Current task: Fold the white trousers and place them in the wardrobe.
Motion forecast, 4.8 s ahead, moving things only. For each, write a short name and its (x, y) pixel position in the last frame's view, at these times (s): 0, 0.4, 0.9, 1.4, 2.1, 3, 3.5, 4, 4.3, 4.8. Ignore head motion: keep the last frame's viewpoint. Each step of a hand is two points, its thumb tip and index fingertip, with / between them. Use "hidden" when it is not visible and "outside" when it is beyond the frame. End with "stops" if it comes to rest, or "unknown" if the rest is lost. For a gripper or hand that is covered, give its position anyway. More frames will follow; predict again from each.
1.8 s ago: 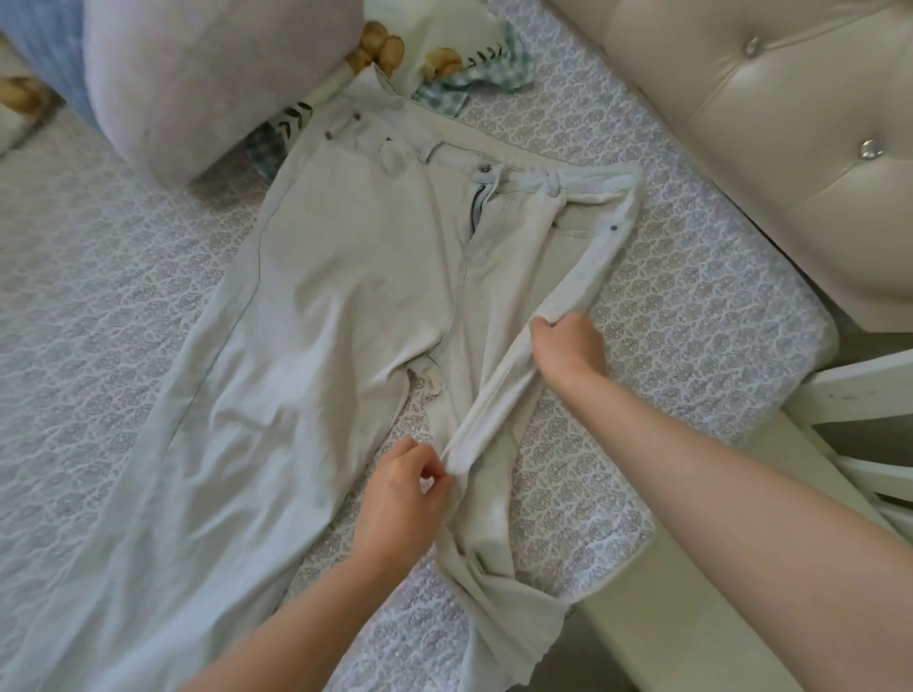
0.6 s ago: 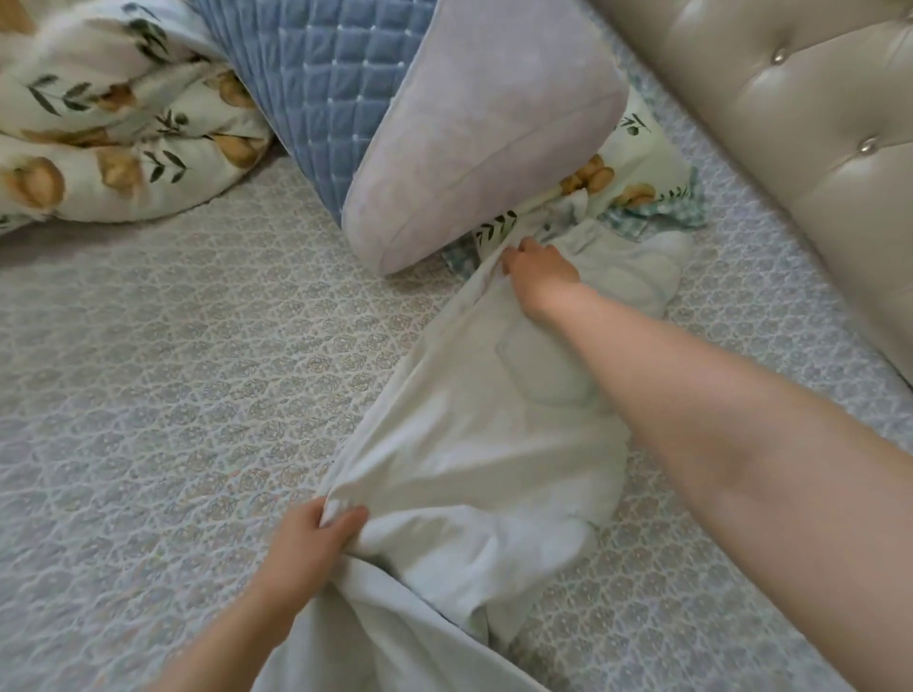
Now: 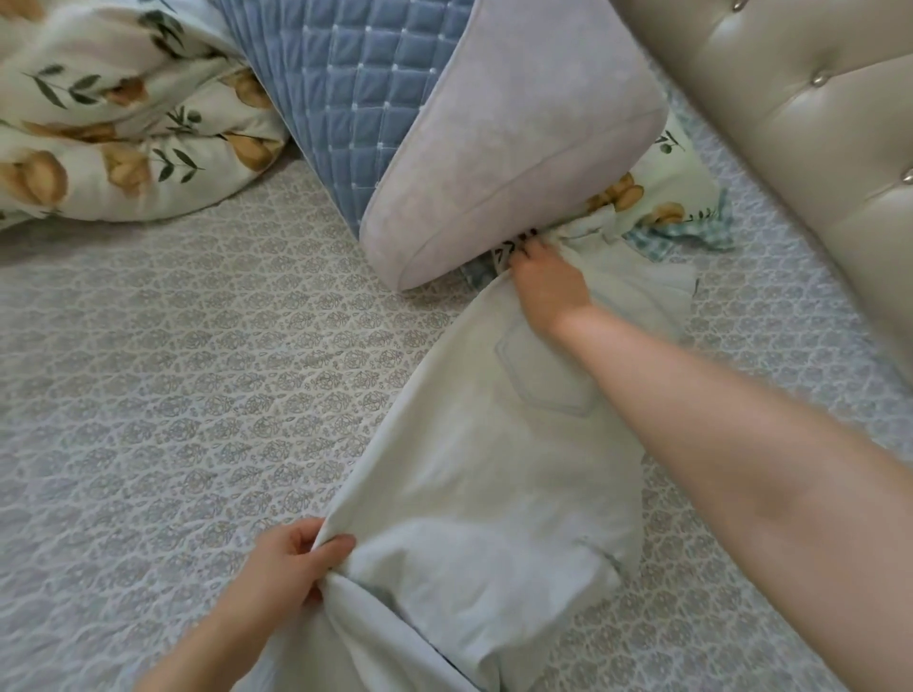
white trousers: (492, 478) (492, 481) (461, 504) (441, 543) (416, 562) outside outside (362, 638) (362, 638) (374, 609)
left hand: (348, 548)/(354, 557) (337, 615)/(336, 601) (378, 618)/(344, 615) (280, 605)/(272, 624) outside outside outside outside outside outside
right hand: (528, 269)/(519, 252) (603, 201)/(600, 190) (443, 419)/(405, 386) (355, 529)/(334, 486) outside outside outside outside outside outside

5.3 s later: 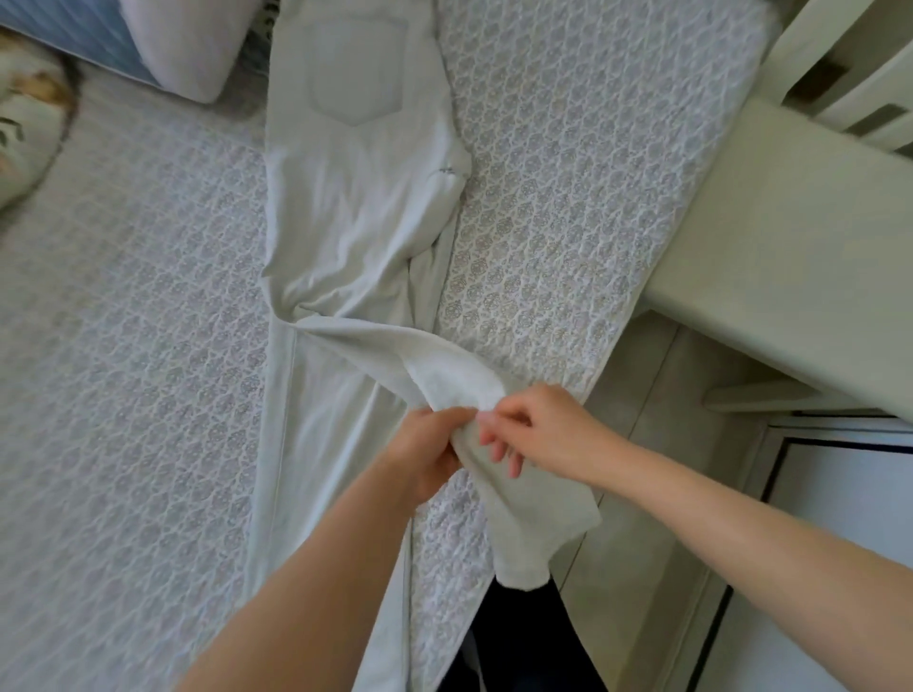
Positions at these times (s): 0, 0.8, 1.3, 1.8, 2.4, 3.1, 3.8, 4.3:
white trousers: (364, 307) (339, 355) (351, 371) (358, 383) (356, 388) (336, 355) (362, 298) (365, 304)
left hand: (475, 418)/(483, 416) (223, 637)/(223, 641) (271, 680)/outside (251, 688)/outside (235, 635)/(231, 650) (190, 666)/(187, 630) (271, 496)/(263, 490) (263, 504)/(252, 499)
right hand: (476, 420)/(484, 446) (346, 597)/(343, 587) (373, 674)/(380, 664) (403, 682)/outside (403, 641)/(408, 649) (366, 660)/(389, 670) (385, 486)/(391, 502) (397, 525)/(395, 534)

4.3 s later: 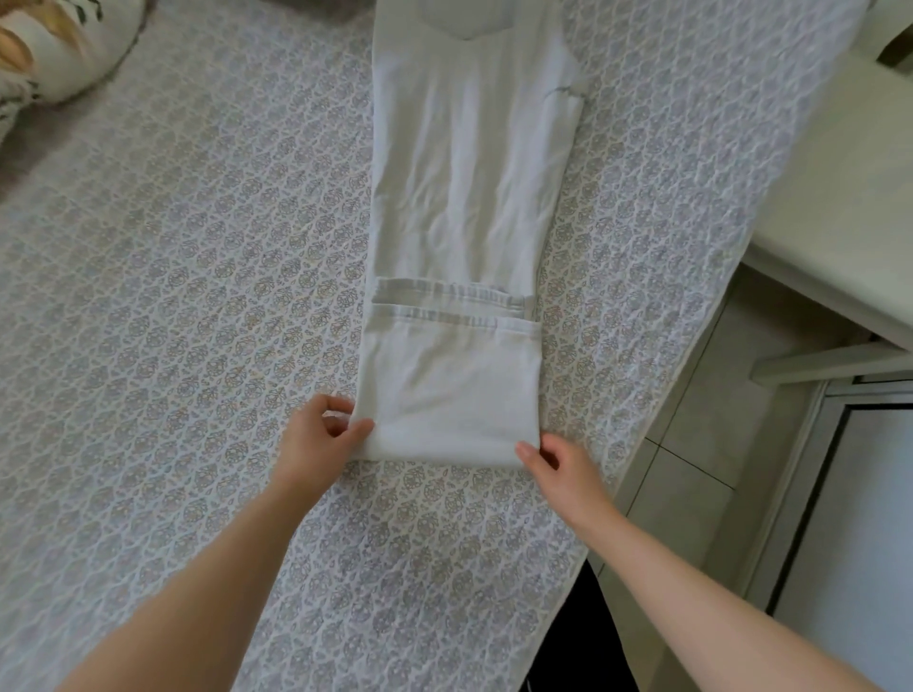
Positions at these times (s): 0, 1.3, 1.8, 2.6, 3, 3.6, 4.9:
white trousers: (461, 228) (489, 339) (503, 225) (482, 200) (481, 206) (479, 211) (467, 187)
left hand: (368, 420)/(356, 414) (393, 637)/(366, 611) (345, 316)/(360, 332) (411, 364)/(406, 370) (412, 381)/(408, 393) (415, 396)/(396, 412) (585, 232)/(562, 235)
right hand: (517, 445)/(514, 453) (592, 614)/(623, 644) (599, 330)/(609, 343) (531, 368)/(548, 397) (546, 365)/(555, 378) (542, 367)/(549, 380) (530, 167)/(555, 210)

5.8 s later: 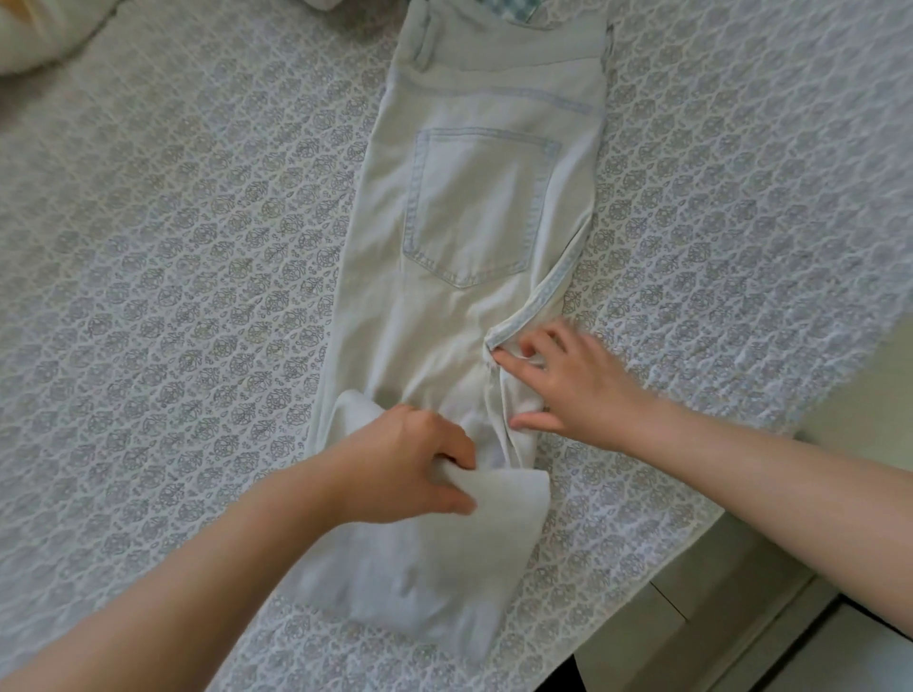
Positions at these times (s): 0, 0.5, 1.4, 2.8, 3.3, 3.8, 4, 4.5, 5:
white trousers: (442, 328) (447, 332) (445, 335) (455, 254) (469, 240) (460, 397) (458, 443) (449, 464) (456, 442)
left hand: (475, 500)/(465, 480) (469, 422)/(456, 408) (314, 421)/(390, 402) (366, 367)/(366, 391) (357, 330)/(371, 348) (346, 491)/(329, 542) (328, 552)/(303, 604) (309, 462)/(408, 449) (353, 468)/(423, 421)
right hand: (513, 421)/(506, 349) (567, 405)/(513, 358) (562, 435)/(484, 421) (534, 400)/(519, 410) (559, 356)/(547, 383) (554, 534)/(539, 544) (548, 591)/(537, 599) (547, 477)/(475, 437) (561, 450)/(500, 425)

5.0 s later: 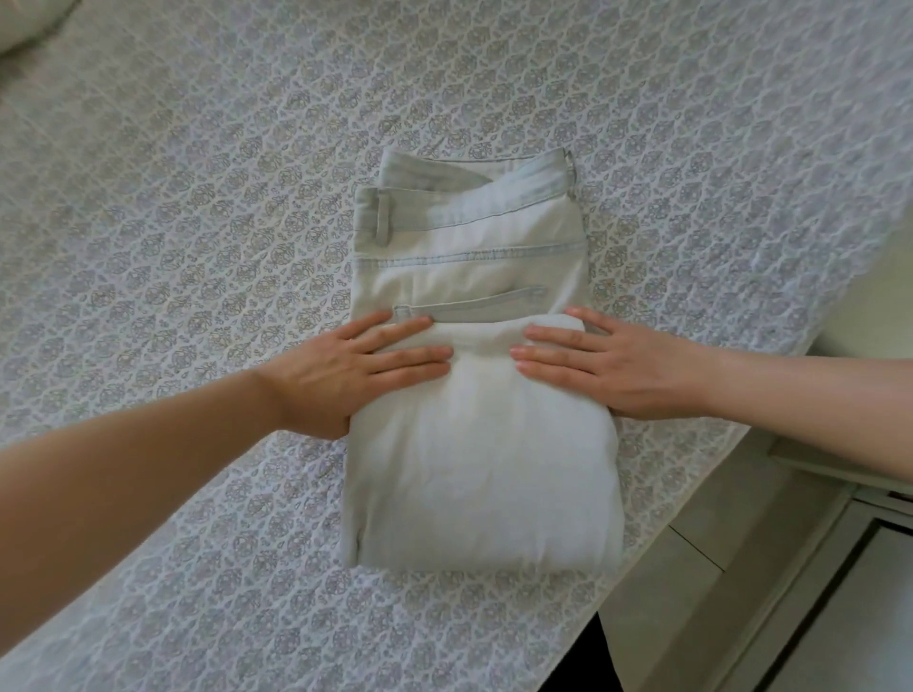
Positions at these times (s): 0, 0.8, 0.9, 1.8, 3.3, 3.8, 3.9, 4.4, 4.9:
white trousers: (481, 371) (479, 223) (474, 233) (484, 299) (556, 524) hidden hidden hidden hidden
left hand: (378, 415)/(445, 353) (362, 275)/(388, 290) (359, 252)/(385, 277) (466, 271)/(447, 222) (427, 505)/(383, 433) unknown
right hand: (588, 369)/(524, 350) (590, 227)/(555, 259) (594, 208)/(563, 241) (531, 265)/(545, 209) (705, 529)/(726, 450) unknown

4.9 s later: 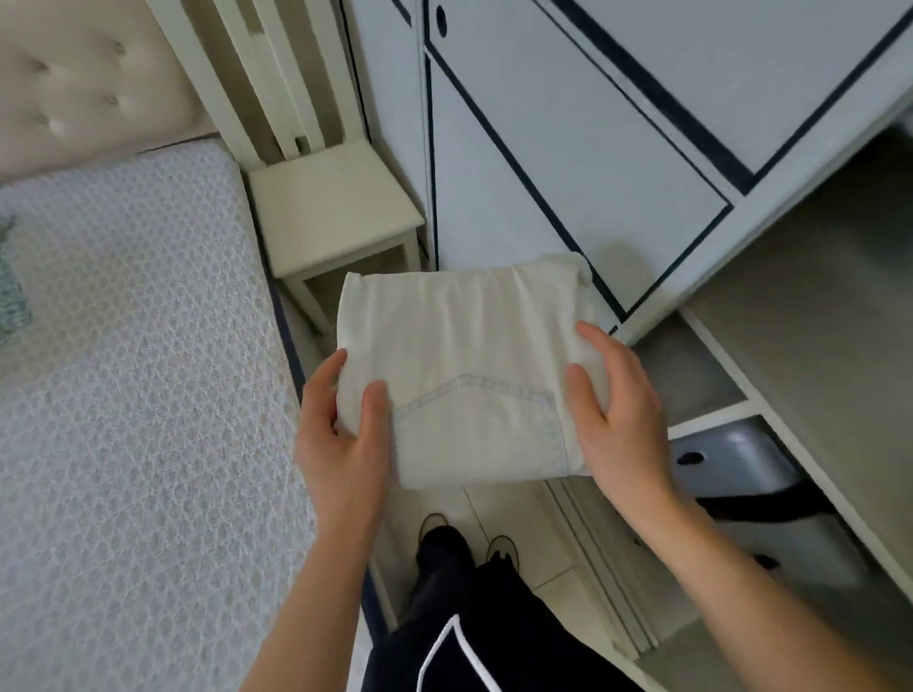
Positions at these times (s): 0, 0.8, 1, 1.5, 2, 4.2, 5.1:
white trousers: (471, 375) (631, 518) (739, 590) outside outside outside outside
left hand: (375, 385)/(344, 352) (534, 465)/(520, 418) (633, 506)/(625, 463) outside outside outside outside
right hand: (577, 366)/(580, 325) (745, 593)/(775, 553) outside/(911, 655) outside outside outside outside

